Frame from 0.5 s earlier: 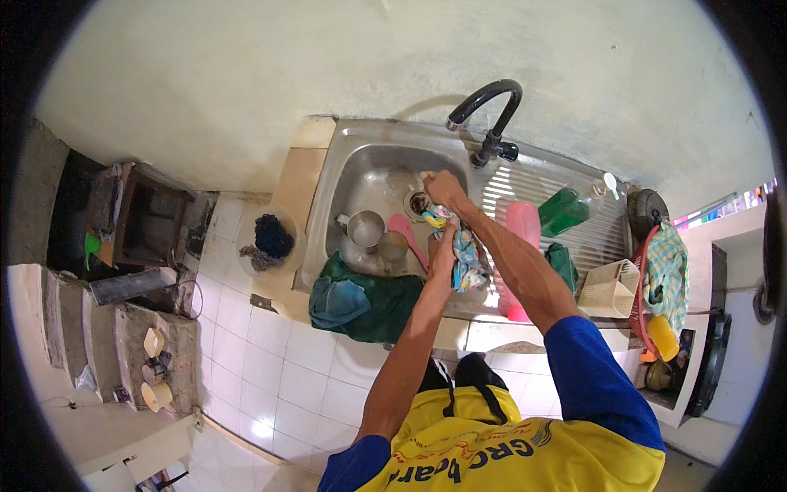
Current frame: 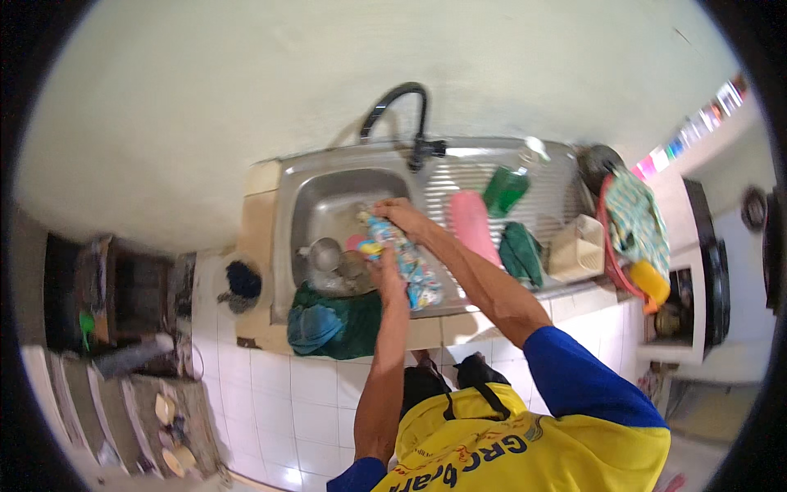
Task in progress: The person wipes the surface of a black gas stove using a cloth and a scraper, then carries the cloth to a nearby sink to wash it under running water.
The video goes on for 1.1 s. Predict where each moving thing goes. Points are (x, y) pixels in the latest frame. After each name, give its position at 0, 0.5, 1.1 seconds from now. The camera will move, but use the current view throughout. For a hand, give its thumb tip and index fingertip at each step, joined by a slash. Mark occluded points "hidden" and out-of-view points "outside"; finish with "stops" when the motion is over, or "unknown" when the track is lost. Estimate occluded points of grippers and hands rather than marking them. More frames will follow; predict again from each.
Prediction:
multicolored patterned cloth: (403, 261) (513, 331) (642, 373)
left hand: (397, 240)/(399, 238) (515, 335)/(492, 314) (649, 369)/(642, 354)
right hand: (383, 203)/(379, 210) (529, 291)/(502, 278) (656, 360)/(652, 348)

